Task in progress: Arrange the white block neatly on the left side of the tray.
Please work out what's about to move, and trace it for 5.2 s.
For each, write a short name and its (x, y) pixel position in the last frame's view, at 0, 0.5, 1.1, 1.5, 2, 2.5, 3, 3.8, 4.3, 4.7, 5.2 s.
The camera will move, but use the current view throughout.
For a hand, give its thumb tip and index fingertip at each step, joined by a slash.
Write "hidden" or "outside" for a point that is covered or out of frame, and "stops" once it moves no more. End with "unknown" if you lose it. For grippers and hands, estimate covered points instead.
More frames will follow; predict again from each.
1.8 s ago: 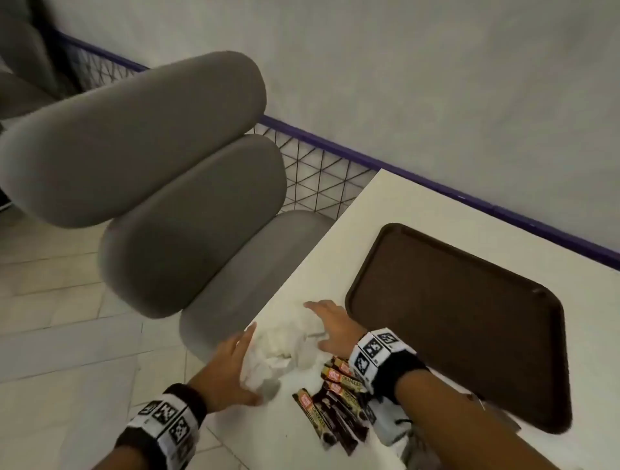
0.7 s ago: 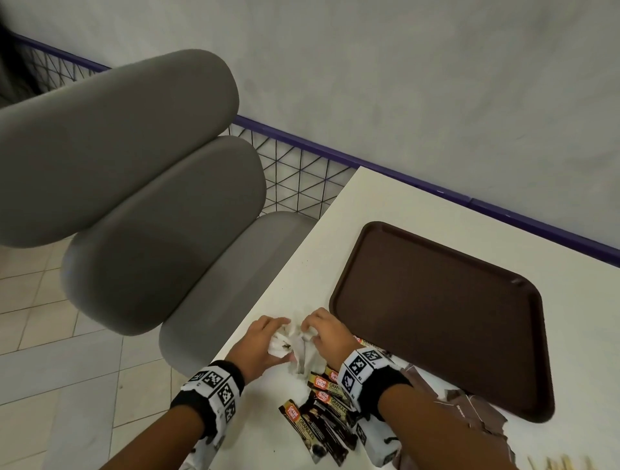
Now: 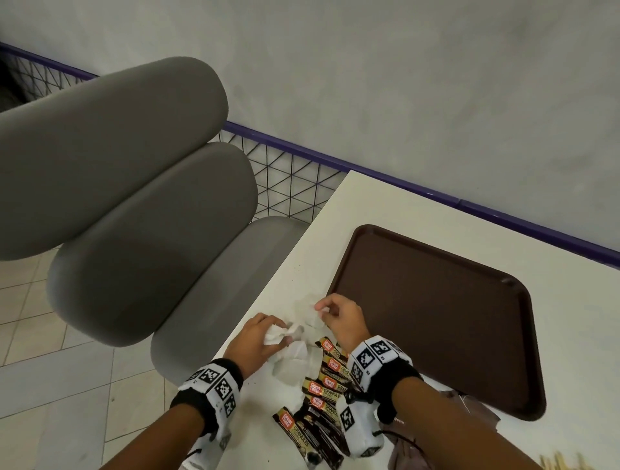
bunch of white packets: (282, 335) (273, 306) (296, 288) (295, 282) (298, 278) (312, 276) (314, 273) (293, 269) (291, 270) (295, 265) (305, 267)
white square packet: (310, 312) (345, 297) (375, 243) (367, 237) stops
white square packet: hidden hidden hidden hidden hidden hidden (338, 260) (369, 236) (363, 238) stops
left hand: (290, 337)/(287, 330) (281, 301)/(277, 302) (303, 284)/(299, 287) (304, 280)/(297, 281) (304, 272)/(303, 273) (324, 267)/(321, 266) (325, 264)/(322, 263) (301, 259)/(301, 260) (297, 260)/(294, 262) (301, 255)/(299, 256) (312, 257)/(314, 258)
right hand: (322, 313)/(315, 310) (348, 302)/(349, 287) (381, 243)/(384, 235) (374, 237)/(377, 230) (370, 235)/(377, 227) (335, 264)/(328, 259) (338, 267)/(336, 256) (374, 240)/(375, 240) (364, 245)/(368, 242) (368, 240)/(377, 238) (320, 249)/(320, 247)

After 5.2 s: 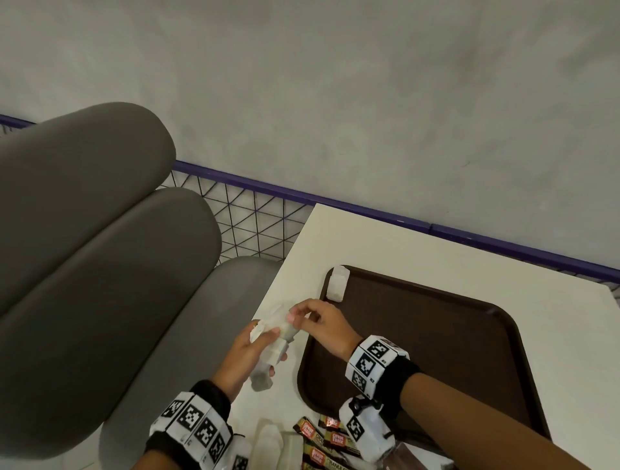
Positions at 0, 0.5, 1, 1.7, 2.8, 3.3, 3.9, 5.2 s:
bunch of white packets: (271, 342) (275, 346) (260, 350) (257, 347) (262, 355) (254, 352) (254, 349) (268, 354)
white square packet: (286, 320) (299, 325) (346, 296) (333, 297) (335, 300) hidden hidden hidden
white square packet: hidden hidden hidden hidden (288, 330) (336, 301) (331, 304) (335, 299)
left hand: (278, 327)/(282, 327) (282, 332)/(287, 331) (269, 336)/(264, 332) (269, 331)/(265, 332) (271, 337)/(271, 330) (267, 332)/(262, 329) (263, 328)/(264, 332) (280, 338)/(279, 339)
right hand: (287, 316)/(287, 314) (303, 320)/(307, 316) (352, 301)/(353, 297) (341, 304)/(334, 293) (300, 333)/(293, 327) (345, 309)/(341, 298) (338, 310)/(335, 301) (325, 330)/(327, 322)

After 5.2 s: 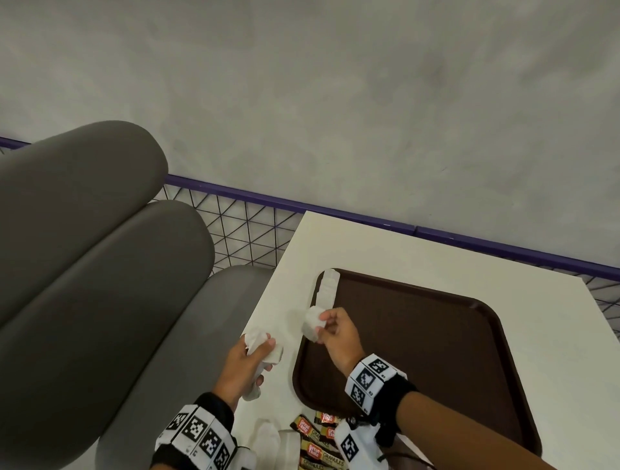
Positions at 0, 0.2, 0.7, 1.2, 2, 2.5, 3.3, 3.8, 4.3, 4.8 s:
white square packet: (314, 324) (327, 316) (323, 315) (322, 317) (323, 316) hidden hidden hidden hidden hidden
white square packet: hidden hidden hidden hidden (277, 357) (327, 322) (320, 325) (321, 325) (321, 325) hidden
white square packet: hidden hidden hidden hidden hidden hidden hidden (269, 339) (280, 347) (323, 336)
left hand: (274, 337)/(273, 339) (264, 344)/(270, 340) (256, 347)/(267, 349) (259, 343)/(268, 348) (274, 343)/(272, 348) (255, 344)/(261, 354) (257, 346)/(260, 346) (263, 335)/(262, 335) (272, 344)/(273, 339) (243, 361)/(251, 326)
right hand: (317, 329)/(318, 320) (334, 324)/(332, 311) (338, 321)/(322, 311) (335, 321)/(316, 315) (284, 353)/(281, 347) (336, 325)/(329, 311) (325, 327)/(322, 312) (270, 343)/(278, 339) (286, 355)/(281, 343) (336, 344)/(322, 331)

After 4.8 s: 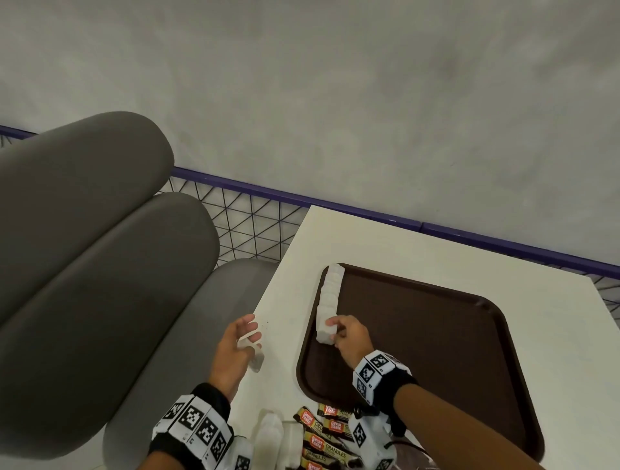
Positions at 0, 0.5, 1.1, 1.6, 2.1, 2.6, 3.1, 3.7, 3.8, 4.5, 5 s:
white square packet: (253, 353) (256, 352) (281, 360) (285, 361) (296, 343) (330, 340) (319, 344) (317, 352) stops
white square packet: (292, 442) (292, 442) (292, 442) (292, 442) (292, 442) (292, 442) (292, 442) (292, 442) (292, 442) (298, 409) (304, 375)
white square packet: (269, 438) (269, 438) (269, 438) (269, 438) (269, 438) (269, 438) (269, 438) (269, 438) (269, 438) (248, 417) (276, 381)
left hand: (247, 354)/(256, 319) (252, 350)/(257, 318) (279, 352)/(253, 296) (292, 355)/(262, 295) (287, 336)/(288, 336) (271, 339)/(271, 328) (246, 372)/(249, 359) (223, 442)/(231, 425) (232, 450)/(238, 423) (254, 418)/(250, 413) (275, 379)/(273, 356)
right hand: (340, 338)/(326, 325) (334, 332)/(321, 324) (276, 333)/(272, 331) (282, 349)/(276, 333) (299, 331)/(310, 324) (333, 342)/(330, 330) (324, 344)/(319, 333) (301, 401)/(290, 394) (292, 415)/(283, 402) (287, 415)/(291, 406) (302, 365)/(303, 367)

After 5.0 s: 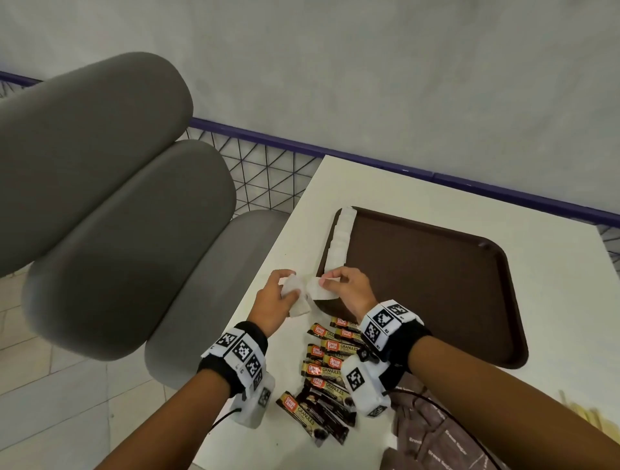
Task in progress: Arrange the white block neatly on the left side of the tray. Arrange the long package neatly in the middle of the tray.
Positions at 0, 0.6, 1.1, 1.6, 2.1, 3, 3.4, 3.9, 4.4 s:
white square packet: (321, 289) (349, 269) (331, 277) (330, 279) hidden hidden hidden hidden hidden
white square packet: (295, 295) (296, 295) (282, 290) (283, 285) (297, 278) (325, 275) (335, 284) (333, 285) (336, 291)
left hand: (296, 290)/(294, 273) (283, 290)/(302, 290) (273, 292)/(281, 275) (277, 285)/(276, 277) (288, 275)/(292, 270) (314, 280)/(314, 274) (296, 288)/(295, 282) (296, 309)/(297, 301) (304, 386)/(303, 355)
right hand: (319, 280)/(320, 280) (356, 270)/(360, 267) (338, 283)/(333, 273) (335, 282)/(334, 275) (312, 277)/(312, 269) (328, 286)/(325, 275) (342, 290)/(335, 278) (344, 290)/(339, 278) (364, 331)/(349, 320)

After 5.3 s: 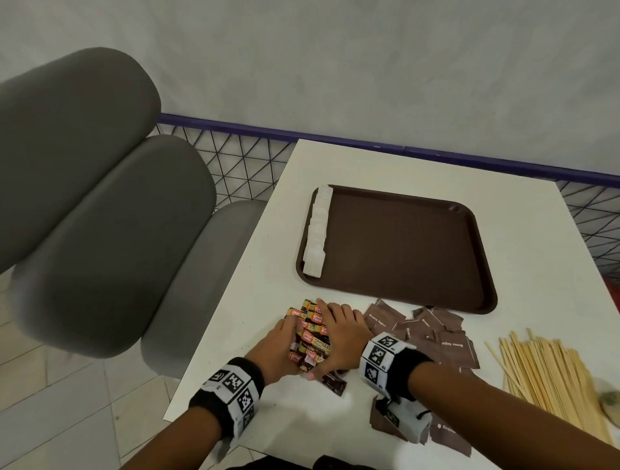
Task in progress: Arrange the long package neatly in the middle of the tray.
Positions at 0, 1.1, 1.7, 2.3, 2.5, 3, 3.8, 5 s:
bunch of long coffee sachets: (312, 342) (320, 292) (321, 272) (320, 279) (327, 283) (252, 268) (267, 267) (299, 240)
long coffee sachet: hidden hidden hidden (289, 255) (275, 286) (275, 286) (323, 269) (342, 236)
left hand: (308, 368)/(303, 329) (285, 275)/(284, 268) (342, 290)/(347, 277) (337, 298)/(338, 284) (338, 303)/(338, 288) (270, 285)/(268, 276) (285, 282)/(282, 268) (315, 252)/(310, 237)
right hand: (304, 376)/(317, 299) (308, 300)/(307, 280) (304, 259)/(307, 257) (320, 250)/(316, 251) (321, 231)/(313, 247) (305, 280)/(285, 277) (340, 271)/(335, 267) (353, 249)/(353, 246)

